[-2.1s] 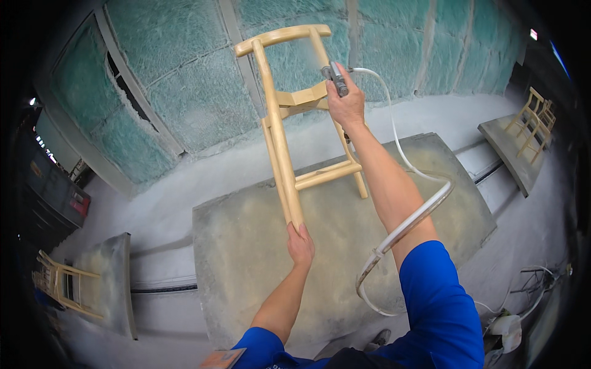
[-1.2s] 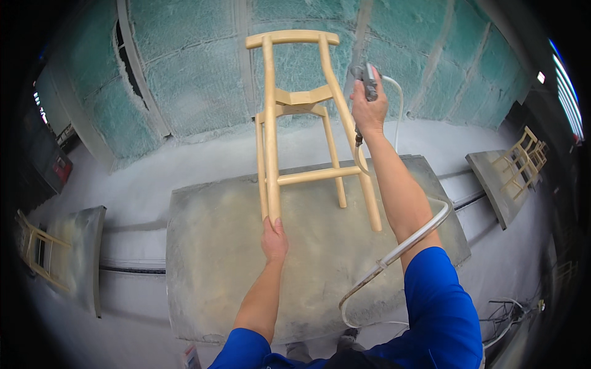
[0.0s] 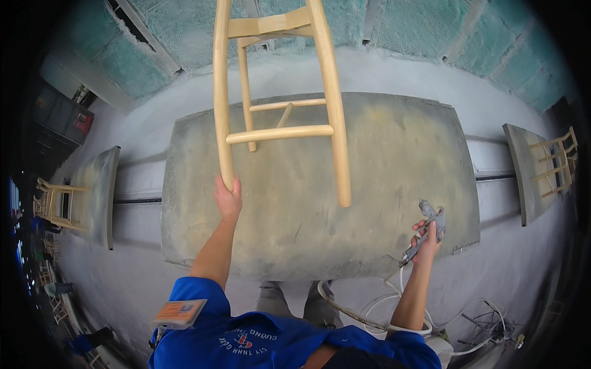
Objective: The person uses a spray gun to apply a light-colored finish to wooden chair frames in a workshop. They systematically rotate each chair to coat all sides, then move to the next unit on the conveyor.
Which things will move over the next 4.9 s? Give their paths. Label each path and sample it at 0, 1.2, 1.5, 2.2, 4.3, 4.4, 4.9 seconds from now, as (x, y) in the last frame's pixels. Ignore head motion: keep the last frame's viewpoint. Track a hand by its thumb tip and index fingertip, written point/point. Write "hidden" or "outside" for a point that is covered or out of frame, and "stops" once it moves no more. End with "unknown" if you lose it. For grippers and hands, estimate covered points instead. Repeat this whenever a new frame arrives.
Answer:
wooden chair frame: (272, 30) (292, 106) (301, 113) stops
metal spray gun: (429, 224) (434, 311) (446, 303) (378, 157) (445, 134) (444, 134) (458, 143)
white spray hose: (392, 327) outside (371, 366) (405, 282) (446, 276) (446, 276) (458, 273)
left hand: (237, 178)/(225, 176) (270, 219)/(261, 218) (339, 276)/(337, 265) (337, 328)/(334, 324) (382, 326)/(378, 326) (384, 326)/(380, 325) (387, 319)/(383, 317)
right hand: (434, 220)/(428, 219) (433, 316)/(430, 309) (442, 309)/(451, 287) (374, 165)/(376, 145) (446, 129)/(438, 127) (444, 127)/(436, 127) (458, 137)/(450, 137)

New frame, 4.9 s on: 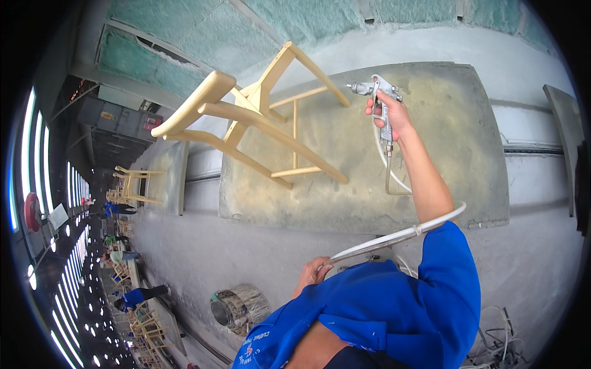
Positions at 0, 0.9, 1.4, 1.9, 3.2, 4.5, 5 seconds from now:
metal spray gun: (382, 96) (382, 96) (391, 176) (367, 214) (243, 240) (68, 241) (73, 238)
white spray hose: (402, 234) (396, 249) (378, 251) (312, 290) (225, 264) (134, 289) (130, 283)
left hand: (332, 264)/(331, 261) (321, 269)/(322, 267) (303, 272)/(304, 271) (273, 260)/(275, 258) (216, 233)/(217, 233) (55, 251)/(51, 251) (58, 249)/(58, 251)
right hand: (376, 90)/(370, 92) (379, 93)/(366, 86) (382, 171)/(380, 175) (366, 218)/(370, 200) (238, 241)/(248, 233) (50, 233)/(49, 226) (56, 232)/(54, 221)

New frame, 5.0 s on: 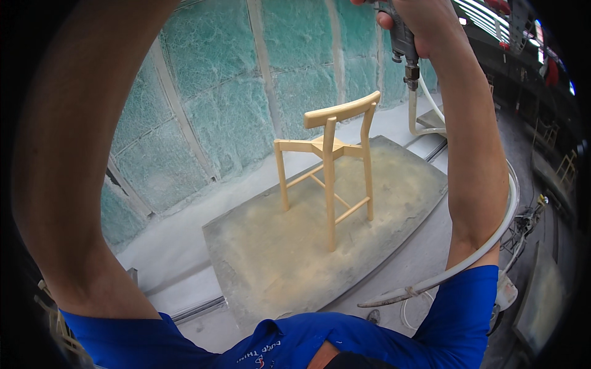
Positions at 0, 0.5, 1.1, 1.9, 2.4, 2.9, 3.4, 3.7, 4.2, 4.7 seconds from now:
metal spray gun: (402, 32) (420, 39) (431, 189) (401, 225) (402, 206) (410, 193) (406, 192) (384, 236) (348, 264) (349, 172)
white spray hose: (448, 275) (444, 276) (392, 318) (382, 290) (380, 283) (391, 274) (400, 264) (384, 278) (366, 296) (354, 298)
left hand: outside outside (352, 305)/(357, 304) (326, 300)/(327, 298) (321, 295)/(322, 293) (332, 287)/(332, 288) (338, 284)/(337, 282) (325, 297)/(323, 296) (296, 301)/(296, 300) (299, 293)/(300, 289)
right hand: outside outside (432, 185)/(426, 181) (399, 220)/(398, 221) (403, 200)/(398, 201) (408, 190)/(403, 191) (408, 191)/(402, 186) (384, 231)/(380, 233) (350, 270)/(348, 255) (352, 193)/(339, 166)

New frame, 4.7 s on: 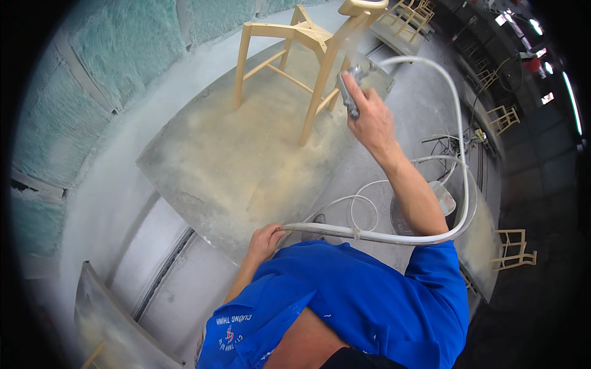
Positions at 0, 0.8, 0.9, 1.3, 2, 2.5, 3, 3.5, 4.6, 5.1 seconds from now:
wooden chair frame: (309, 42) (309, 42) (309, 42) (309, 42) (309, 42) (309, 42) (320, 32) (296, 43) (330, 48) (322, 46)
metal spray gun: (351, 88) (312, 147) (331, 123) (422, 73) (449, 9) (477, 87) (459, 147) (447, 140) (415, 88) (371, 75)
white spray hose: (369, 235) (337, 209) (352, 229) (398, 246) (440, 152) (466, 167) (392, 147) (394, 141) (416, 129) (401, 127)
left hand: (284, 233)/(283, 228) (261, 247)/(260, 245) (268, 240)/(267, 236) (304, 225)/(304, 220) (375, 204)/(371, 200) (300, 193)/(293, 185) (253, 34)/(251, 26) (226, 43)/(224, 40) (372, 106)/(366, 92) (372, 137)/(366, 143)
right hand: (351, 112)/(341, 79) (314, 157)/(306, 139) (333, 138)/(326, 115) (411, 94)/(414, 49) (445, 8)/(443, 4) (478, 88)/(472, 72) (458, 146)/(457, 147) (455, 136)/(442, 133) (424, 84)/(410, 81) (371, 70)/(366, 73)

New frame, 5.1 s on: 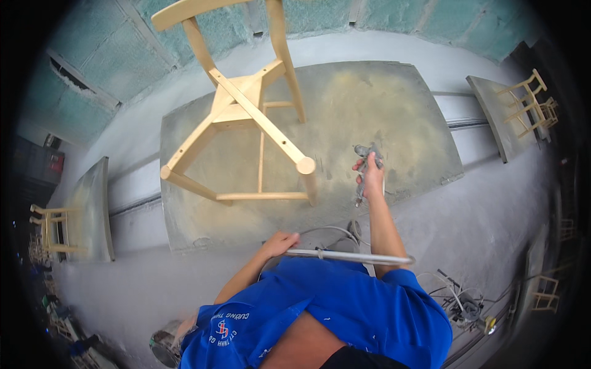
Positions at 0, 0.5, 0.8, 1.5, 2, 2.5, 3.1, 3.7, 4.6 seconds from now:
metal spray gun: (368, 160) (384, 142) (396, 129) (406, 125) (399, 149) (374, 148) (353, 127) (316, 108) (337, 141)
white spray hose: (346, 256) (378, 248) (404, 242) (420, 238) (423, 247) (404, 245) (405, 231) (375, 237) (362, 244)
left hand: (298, 239)/(295, 239) (312, 268)/(313, 264) (324, 259)/(324, 253) (341, 265)/(341, 257) (348, 278)/(344, 272) (339, 289)/(335, 285) (341, 283)/(337, 278) (316, 290)/(314, 287) (314, 295)/(308, 291)
right hand: (371, 152)/(364, 153) (396, 134)/(382, 128) (407, 122)/(390, 115) (414, 114)/(393, 112) (405, 138)/(386, 140) (372, 142)/(363, 136) (352, 130)/(338, 120) (314, 112)/(311, 101) (336, 137)/(332, 135)

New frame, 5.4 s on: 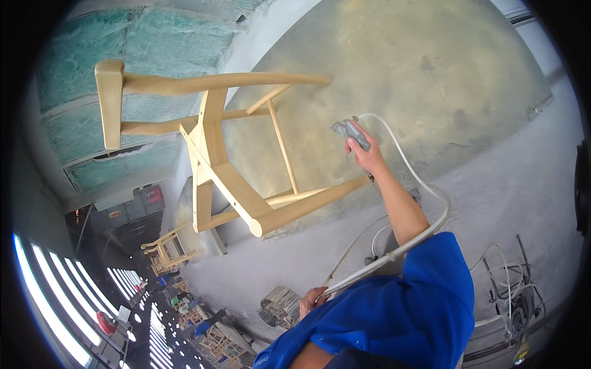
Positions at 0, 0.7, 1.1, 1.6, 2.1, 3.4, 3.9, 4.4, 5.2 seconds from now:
metal spray gun: (352, 133) (435, 229) (409, 256) (346, 286) (333, 256) (296, 287) (281, 296) (299, 282) (329, 246)
white spray hose: (390, 257) (349, 302) (337, 304) (302, 312) (278, 280) (264, 294) (266, 302) (281, 301) (300, 297)
left hand: (326, 296)/(325, 288) (301, 277)/(301, 272) (290, 282)/(291, 277) (270, 283)/(274, 280) (244, 268)/(247, 268) (241, 269)/(242, 268) (245, 270)/(247, 269) (254, 274)/(255, 271) (250, 285)/(251, 282)
right hand: (350, 136)/(350, 120) (436, 229)/(433, 218) (423, 258)/(415, 245) (347, 295)/(349, 279) (332, 258)/(344, 252) (296, 294)/(298, 283) (280, 302)/(277, 289) (295, 286)/(297, 270) (327, 244)/(326, 235)

